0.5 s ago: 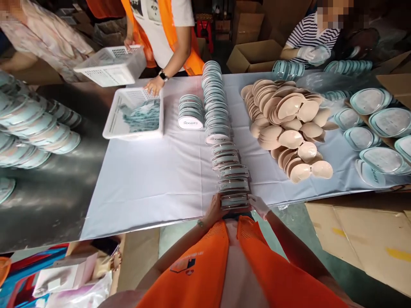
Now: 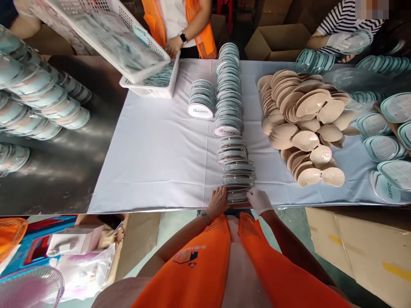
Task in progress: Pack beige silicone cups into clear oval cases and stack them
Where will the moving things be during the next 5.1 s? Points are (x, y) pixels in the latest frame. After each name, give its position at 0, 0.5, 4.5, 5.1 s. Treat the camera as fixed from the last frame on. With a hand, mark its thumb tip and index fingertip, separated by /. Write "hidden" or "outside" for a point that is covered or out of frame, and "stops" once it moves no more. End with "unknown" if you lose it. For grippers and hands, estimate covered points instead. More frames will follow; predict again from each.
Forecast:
row of clear oval cases: (235, 171) (236, 170) (212, 163) (217, 156)
left hand: (227, 204)/(228, 194) (236, 203)/(234, 191) (207, 176)/(205, 154) (211, 149)/(200, 137)

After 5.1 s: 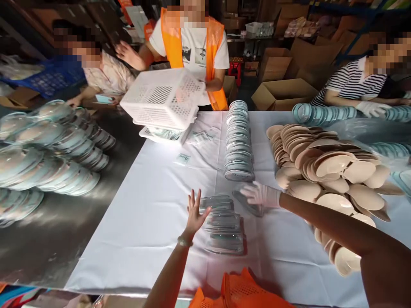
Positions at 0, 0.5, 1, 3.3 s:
row of clear oval cases: (222, 225) (229, 245) (246, 236) (243, 219)
clear oval case: (249, 202) (250, 194) hidden hidden
left hand: (215, 212)/(204, 194) (224, 222)/(219, 208) (248, 231)/(235, 207) (182, 219)/(175, 208)
right hand: (260, 202)/(250, 206) (257, 190)/(259, 190) (235, 167)/(236, 164) (332, 228)/(319, 205)

